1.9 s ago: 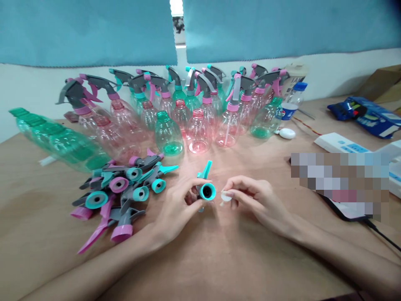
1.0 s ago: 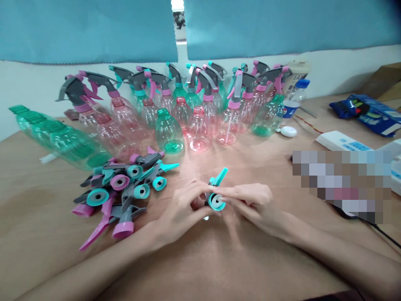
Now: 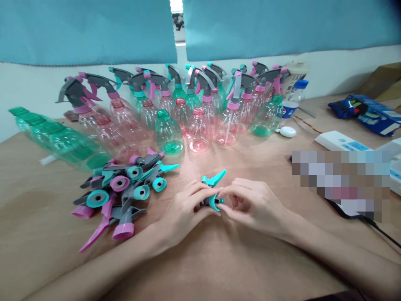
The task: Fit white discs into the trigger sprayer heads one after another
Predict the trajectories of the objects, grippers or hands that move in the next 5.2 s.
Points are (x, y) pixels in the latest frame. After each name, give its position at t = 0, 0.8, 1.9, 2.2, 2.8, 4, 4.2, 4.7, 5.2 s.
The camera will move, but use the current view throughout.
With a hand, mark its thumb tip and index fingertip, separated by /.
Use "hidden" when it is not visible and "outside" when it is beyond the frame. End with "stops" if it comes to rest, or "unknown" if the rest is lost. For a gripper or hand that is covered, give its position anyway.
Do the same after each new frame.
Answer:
teal and gray trigger sprayer head: (212, 194) (208, 190) (210, 192) (204, 193) (152, 161) stops
small white disc: (216, 201) hidden (213, 199) (202, 206) hidden hidden hidden hidden hidden
pink and gray trigger sprayer head: (118, 218) (118, 218) (118, 218) (118, 218) (118, 218) (118, 218) (137, 245) (132, 250) (175, 269)
left hand: (218, 209)/(223, 196) (214, 204)/(222, 190) (214, 207)/(215, 190) (200, 212)/(204, 196) (107, 178)/(121, 161) unknown
right hand: (223, 204)/(220, 201) (221, 199)/(217, 201) (227, 202)/(224, 195) (226, 201)/(224, 191) (187, 199)/(191, 194) (153, 245)/(137, 185) (150, 232)/(143, 186) (158, 216)/(148, 200) (168, 213)/(158, 191)

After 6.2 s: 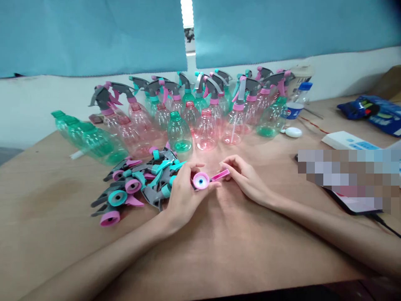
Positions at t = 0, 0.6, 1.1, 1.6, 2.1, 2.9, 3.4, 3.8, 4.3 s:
pink and gray trigger sprayer head: (204, 180) (223, 201) (211, 185) (210, 187) (211, 184) (211, 184) (213, 186) (214, 188) (216, 187)
small white disc: (200, 181) (224, 210) (212, 189) (213, 190) (214, 187) (214, 187) (215, 189) (217, 193) hidden
left hand: (219, 186)/(206, 170) (219, 214)/(233, 200) (220, 197)/(214, 185) (218, 195)/(216, 183) (213, 191)/(220, 173) (216, 193)/(223, 170) (219, 194)/(222, 173) (220, 196)/(219, 189) (223, 199)/(222, 192)
right hand: (224, 165)/(222, 167) (227, 164)/(227, 167) (230, 182)/(232, 182) (215, 202)/(215, 188) (214, 203)/(212, 184) (215, 202)/(213, 182) (216, 204)/(215, 187) (217, 206)/(216, 189) (220, 196)/(222, 196)

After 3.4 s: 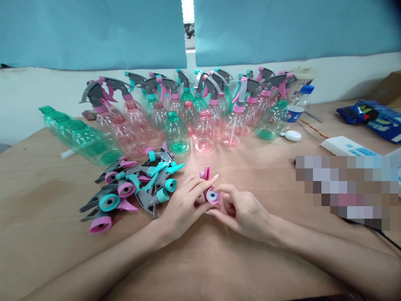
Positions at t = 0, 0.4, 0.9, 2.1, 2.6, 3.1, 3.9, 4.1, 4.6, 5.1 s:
pink and gray trigger sprayer head: (210, 191) (212, 194) (213, 193) (204, 181) (201, 177) (202, 179) (208, 186) (211, 189) stops
small white disc: (212, 196) (214, 199) hidden (219, 195) (223, 183) (223, 183) (223, 190) (220, 193) (219, 198) (217, 195)
left hand: (216, 201)/(221, 178) (218, 203)/(216, 196) (220, 206)/(219, 198) (211, 193)/(213, 184) (205, 187)/(203, 176) (208, 188)/(206, 179) (213, 195)/(216, 184) (216, 199)/(218, 188) (224, 208)/(224, 195) (219, 203)/(221, 190)
right hand: (213, 211)/(213, 193) (214, 213)/(214, 195) (217, 204)/(220, 203) (229, 194)/(223, 193) (225, 186)/(226, 187) (222, 187)/(226, 182) (222, 189)/(217, 190) (220, 194)/(219, 188) (217, 201)/(224, 191) (223, 201)/(223, 196)

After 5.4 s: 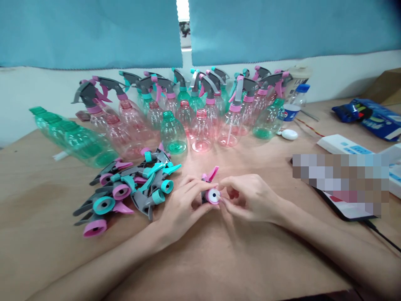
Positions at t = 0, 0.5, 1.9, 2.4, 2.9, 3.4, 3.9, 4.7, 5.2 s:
pink and gray trigger sprayer head: (211, 191) (211, 192) (211, 193) (210, 192) (211, 192) (210, 192) (209, 189) (241, 162) (243, 158)
small white disc: (214, 196) (214, 198) (214, 198) (214, 198) (213, 197) (213, 197) (211, 192) (243, 163) (244, 163)
left hand: (216, 205)/(218, 189) (216, 206)/(218, 191) (216, 206)/(219, 191) (217, 205)/(218, 194) (217, 206)/(220, 192) (216, 207)/(219, 190) (212, 201)/(207, 189) (204, 201)/(209, 193) (159, 205)/(157, 190)
right hand: (222, 200)/(219, 194) (224, 203)/(216, 197) (221, 202)/(216, 196) (216, 200)/(215, 198) (218, 203)/(215, 204) (218, 204)/(219, 204) (214, 211)/(212, 187) (237, 165)/(244, 163) (224, 180)/(226, 167)

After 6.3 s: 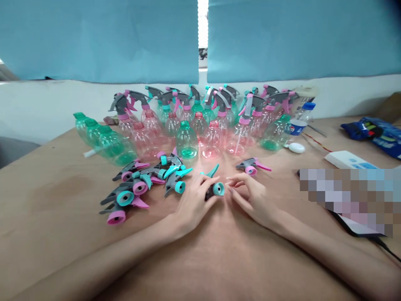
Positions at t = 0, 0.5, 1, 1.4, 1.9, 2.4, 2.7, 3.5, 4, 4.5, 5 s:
teal and gray trigger sprayer head: (214, 186) (215, 184) (217, 187) (218, 188) (220, 190) (222, 191) (223, 192) (222, 192) (220, 190) (218, 185) (217, 186)
small white disc: (219, 189) (218, 187) (220, 190) (220, 192) (223, 194) (224, 196) (225, 196) (225, 197) (229, 195) (231, 186) (232, 188)
left hand: (217, 195)/(222, 182) (221, 195)/(220, 187) (219, 197)/(224, 186) (218, 198)/(224, 187) (221, 202)/(226, 190) (224, 204)/(226, 193) (222, 204)/(225, 194) (220, 201)/(224, 200) (222, 200)/(226, 192) (219, 196)/(224, 185) (222, 197)/(224, 188)
right hand: (232, 190)/(229, 183) (238, 174)/(239, 171) (228, 196)/(226, 185) (222, 203)/(223, 191) (221, 206)/(223, 193) (223, 206)/(223, 192) (221, 205)/(222, 193) (223, 202)/(223, 199) (222, 203)/(230, 203) (230, 188)/(230, 182) (232, 182)/(235, 189)

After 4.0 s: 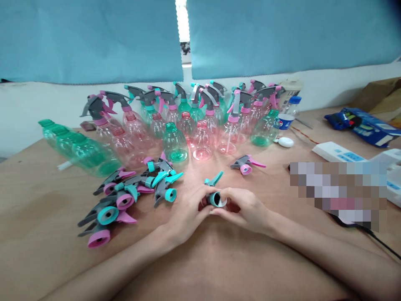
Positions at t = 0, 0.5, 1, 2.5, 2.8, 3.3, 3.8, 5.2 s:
small white disc: (222, 201) (224, 191) (225, 192) (219, 202) (219, 202) (220, 204) (219, 203) (218, 198)
left hand: (217, 206)/(220, 196) (213, 201)/(217, 189) (216, 203)/(217, 192) (222, 212)/(223, 195) (223, 213)/(224, 198) (223, 212)/(224, 198) (221, 211)/(224, 198) (219, 207)/(224, 191)
right hand: (216, 210)/(224, 209) (223, 193)/(223, 186) (225, 187)/(229, 193) (230, 204)/(226, 202) (228, 206)/(223, 202) (231, 207)/(225, 204) (231, 205)/(218, 200) (229, 202)/(223, 197)

